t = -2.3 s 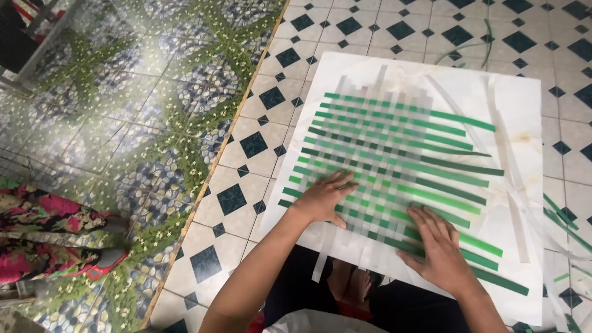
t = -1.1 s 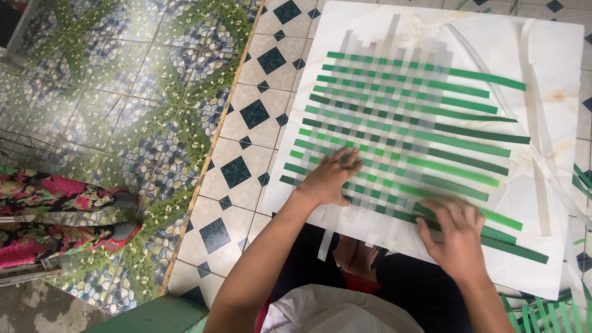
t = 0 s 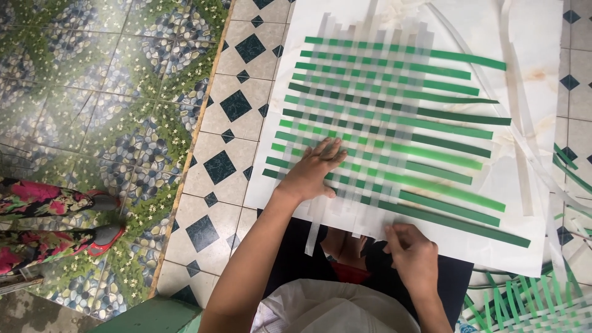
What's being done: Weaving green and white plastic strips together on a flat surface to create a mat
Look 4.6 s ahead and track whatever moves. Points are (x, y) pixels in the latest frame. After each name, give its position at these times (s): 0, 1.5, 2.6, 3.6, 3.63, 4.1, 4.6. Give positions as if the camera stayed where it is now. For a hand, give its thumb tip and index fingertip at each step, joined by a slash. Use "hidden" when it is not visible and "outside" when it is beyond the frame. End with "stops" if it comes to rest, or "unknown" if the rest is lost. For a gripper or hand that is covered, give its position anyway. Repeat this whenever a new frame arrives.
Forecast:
left hand: (332, 196)/(346, 152) (378, 192)/(376, 158) (384, 203)/(379, 166) (358, 208)/(377, 170) stops
right hand: (387, 231)/(389, 232) (404, 231)/(404, 234) (402, 217)/(402, 212) (404, 218)/(410, 213) (404, 218)/(410, 213) (404, 217)/(410, 211) (404, 219)/(409, 207)

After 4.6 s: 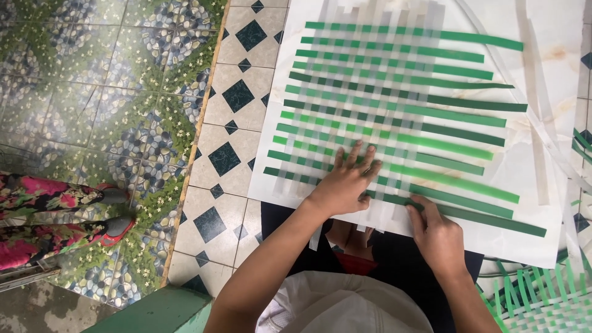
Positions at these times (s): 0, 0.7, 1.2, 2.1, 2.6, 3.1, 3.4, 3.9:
left hand: (368, 200)/(379, 162) (367, 199)/(379, 161) (366, 195)/(379, 163) (363, 196)/(380, 163) (368, 191)/(381, 159) (367, 188)/(380, 155) stops
right hand: (410, 211)/(416, 198) (410, 210)/(415, 198) (409, 210)/(415, 197) (406, 200)/(410, 175) (397, 194)/(407, 171) (403, 196)/(401, 168) (416, 192)/(414, 168) (414, 176)/(413, 154)

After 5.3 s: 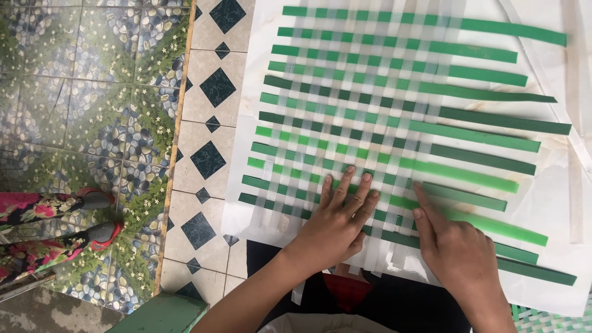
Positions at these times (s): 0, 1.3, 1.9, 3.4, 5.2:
translucent white plastic strip: (429, 124) (417, 153) (419, 164) (427, 130) (405, 132)
right hand: (418, 218)/(416, 184) (389, 299)/(400, 267) (393, 294)/(385, 309) (450, 22)/(469, 19) unknown

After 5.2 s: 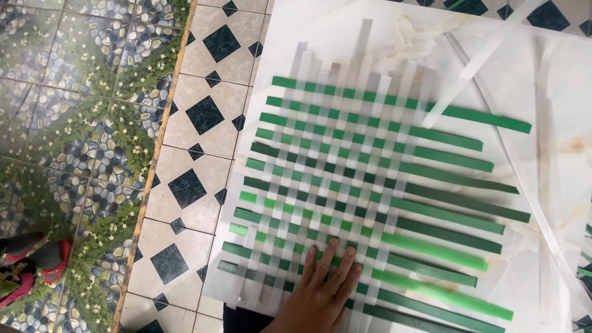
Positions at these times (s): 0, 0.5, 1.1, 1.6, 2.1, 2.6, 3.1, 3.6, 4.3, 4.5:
left hand: (356, 302)/(363, 265) (348, 306)/(363, 274) (350, 307)/(371, 292) (367, 311)/(397, 306) (374, 309)/(414, 312) (375, 305)/(418, 307) (376, 310)/(414, 304) (380, 311)/(413, 306) (383, 315)/(414, 309) (384, 315)/(414, 310)

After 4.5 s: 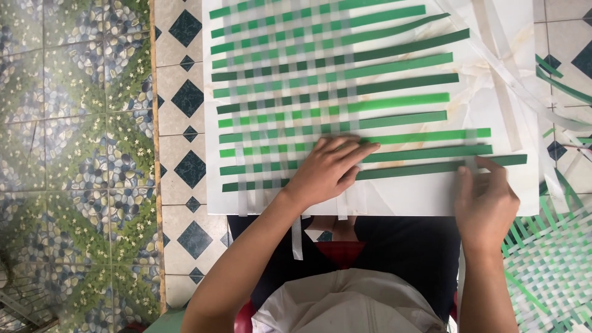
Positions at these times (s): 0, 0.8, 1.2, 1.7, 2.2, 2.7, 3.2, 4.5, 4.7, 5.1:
long translucent white plastic strip: (463, 250) (474, 236) (473, 221) (468, 215) (455, 208) (458, 205) (436, 201) (431, 193) (419, 186) (420, 192)
left hand: (357, 166)/(377, 146) (360, 164)/(382, 144) (411, 136)/(426, 105) (435, 122)/(440, 98) (433, 123)/(438, 97) (431, 121)/(437, 100) (432, 113)/(439, 94) (413, 84)/(419, 66) (412, 84)/(418, 67) (411, 84)/(414, 65)
right hand: (466, 169)/(480, 162) (475, 245)/(471, 250) (473, 240)/(457, 250) (469, 234)/(450, 234) (453, 232)/(451, 225) (456, 220)/(440, 229) (435, 217)/(420, 227) (432, 202)/(408, 210) (421, 196)/(397, 201) (421, 213)/(417, 211)

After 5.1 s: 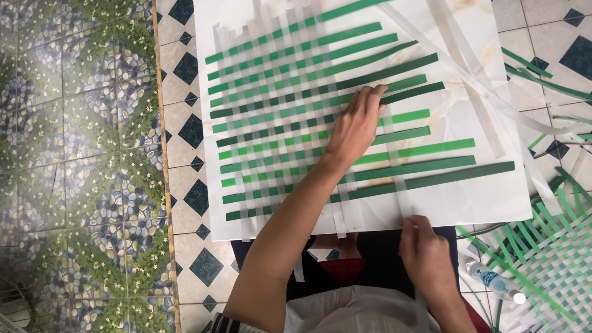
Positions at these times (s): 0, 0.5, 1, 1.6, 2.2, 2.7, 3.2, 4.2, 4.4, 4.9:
long translucent white plastic strip: (405, 205) (432, 199) (426, 203) (425, 202) (421, 198) (421, 203) stops
left hand: (383, 106)/(382, 90) (385, 109)/(383, 90) (396, 114)/(391, 73) (406, 131)/(409, 56) (401, 120)/(410, 58) (371, 77)/(375, 81) (375, 94)/(367, 101) (370, 91)/(362, 90) (371, 91)/(362, 92) (377, 94)/(360, 93)
right hand: (407, 226)/(404, 224) (438, 221)/(444, 218) (428, 224)/(431, 227) (428, 224)/(433, 226) (423, 216)/(429, 219) (424, 224)/(425, 237) (423, 224)/(425, 238) (421, 224)/(421, 235) stops

